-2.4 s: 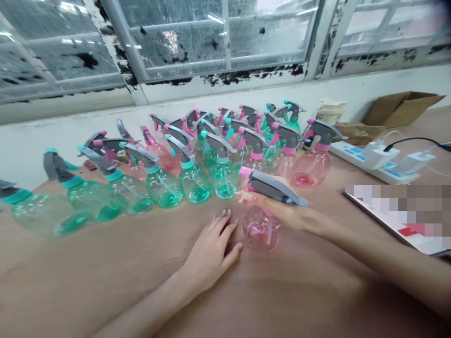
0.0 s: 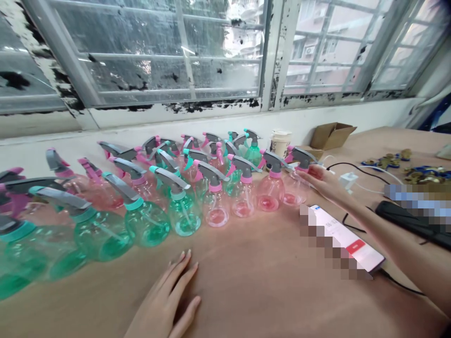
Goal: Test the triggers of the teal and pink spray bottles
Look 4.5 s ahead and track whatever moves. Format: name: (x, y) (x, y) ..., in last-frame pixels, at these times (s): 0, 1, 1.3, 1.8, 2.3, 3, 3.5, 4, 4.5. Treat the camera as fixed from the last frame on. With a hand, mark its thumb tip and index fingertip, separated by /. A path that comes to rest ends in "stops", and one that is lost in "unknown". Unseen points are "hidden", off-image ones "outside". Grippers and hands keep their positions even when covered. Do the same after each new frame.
pale teal spray bottle: outside outside outside outside outside (205, 319) (195, 303) (195, 299) (197, 297)
left hand: (196, 298)/(199, 262) outside outside outside unknown
right hand: (296, 175)/(301, 176) outside outside outside outside (171, 300)/(174, 264) (176, 277)/(172, 262) (174, 275)/(174, 270) (185, 274)/(171, 259)

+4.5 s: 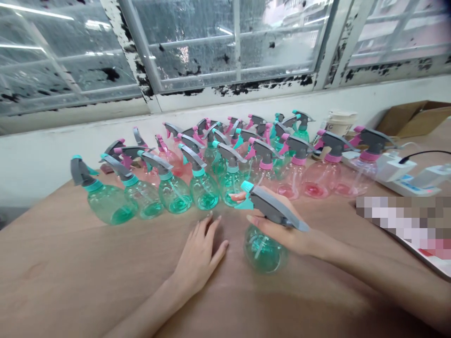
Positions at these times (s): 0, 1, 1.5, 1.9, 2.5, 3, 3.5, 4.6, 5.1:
pale teal spray bottle: (267, 235) (270, 237) (271, 238) (274, 240) (273, 241) (273, 241) (273, 239) (273, 239) (226, 261)
left hand: (225, 241)/(222, 220) (225, 241)/(223, 227) (225, 241)/(223, 226) (225, 241)/(223, 226) (224, 241)/(224, 228) (224, 241)/(223, 227) (224, 241)/(224, 227) (228, 246)/(226, 228) (243, 304)/(219, 240)
right hand: (252, 220)/(241, 207) (251, 221)/(241, 205) (248, 220)/(247, 215) (249, 223)/(242, 212) (250, 225)/(243, 213) (249, 224)/(248, 218) (248, 228)/(240, 210) (250, 223)/(242, 208) (195, 249)/(193, 225)

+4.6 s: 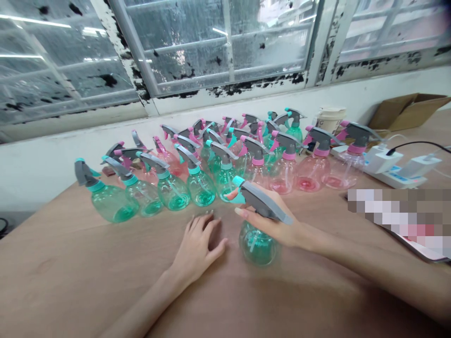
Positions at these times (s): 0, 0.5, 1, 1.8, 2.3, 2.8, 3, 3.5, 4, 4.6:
pale teal spray bottle: (259, 227) (218, 248) (100, 274) (68, 219) (72, 215) (68, 210) stops
teal spray bottle: (108, 196) (108, 196) (108, 196) (108, 196) (106, 210) (87, 260) (98, 294) (212, 271) (266, 239) (257, 223)
left hand: (223, 239)/(222, 222) (234, 287)/(212, 231) (94, 294)/(83, 274) (72, 228)/(63, 218) (76, 226)/(62, 214) (6, 255)/(9, 244) (50, 308)/(68, 278) (210, 319)/(201, 254) (272, 281)/(255, 228) (230, 236)/(230, 221)
right hand: (238, 214)/(232, 201) (188, 237)/(187, 217) (68, 324)/(89, 245) (80, 213)/(91, 197) (86, 203)/(97, 196) (57, 263)/(79, 246) (73, 305)/(98, 286) (196, 294)/(193, 260) (246, 219)/(242, 209) (233, 204)/(241, 206)

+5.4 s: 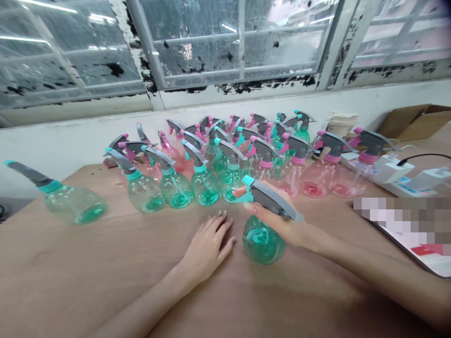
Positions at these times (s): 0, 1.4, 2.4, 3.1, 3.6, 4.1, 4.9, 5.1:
right hand: (247, 208)/(241, 199) (246, 204)/(254, 209) (247, 207)/(243, 199) (247, 208)/(243, 200) (247, 208)/(245, 203) (245, 210)/(243, 202) stops

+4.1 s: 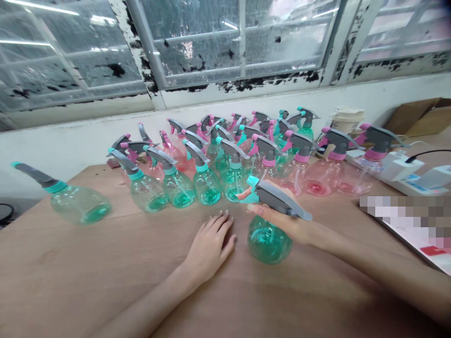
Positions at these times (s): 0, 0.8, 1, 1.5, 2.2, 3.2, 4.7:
teal spray bottle: (271, 224) (270, 225) (269, 228) (234, 252) (128, 298) (107, 206) (107, 197)
teal spray bottle: (144, 186) (144, 186) (144, 186) (144, 186) (144, 186) (146, 192) (268, 241)
left hand: (233, 235)/(234, 220) (233, 236)/(234, 221) (234, 236)/(235, 221) (209, 248)/(217, 239) (172, 296)/(131, 258) (117, 212)/(101, 198) (284, 284)/(261, 230)
right hand: (248, 209)/(245, 201) (249, 208)/(244, 200) (248, 209)/(244, 201) (207, 225)/(220, 228) (61, 307)/(99, 252) (125, 201)/(141, 180) (250, 233)/(254, 208)

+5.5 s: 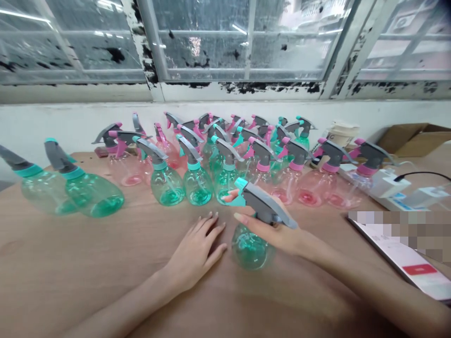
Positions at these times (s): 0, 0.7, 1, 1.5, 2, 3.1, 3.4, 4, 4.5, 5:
right hand: (237, 218)/(227, 201) (241, 215)/(232, 201) (241, 217)/(230, 202) (242, 216)/(243, 215) (242, 217)/(233, 199) (243, 220)/(231, 198) (241, 218)/(236, 209) (242, 219)/(232, 201) (242, 220)/(234, 201) (243, 219)/(233, 206)

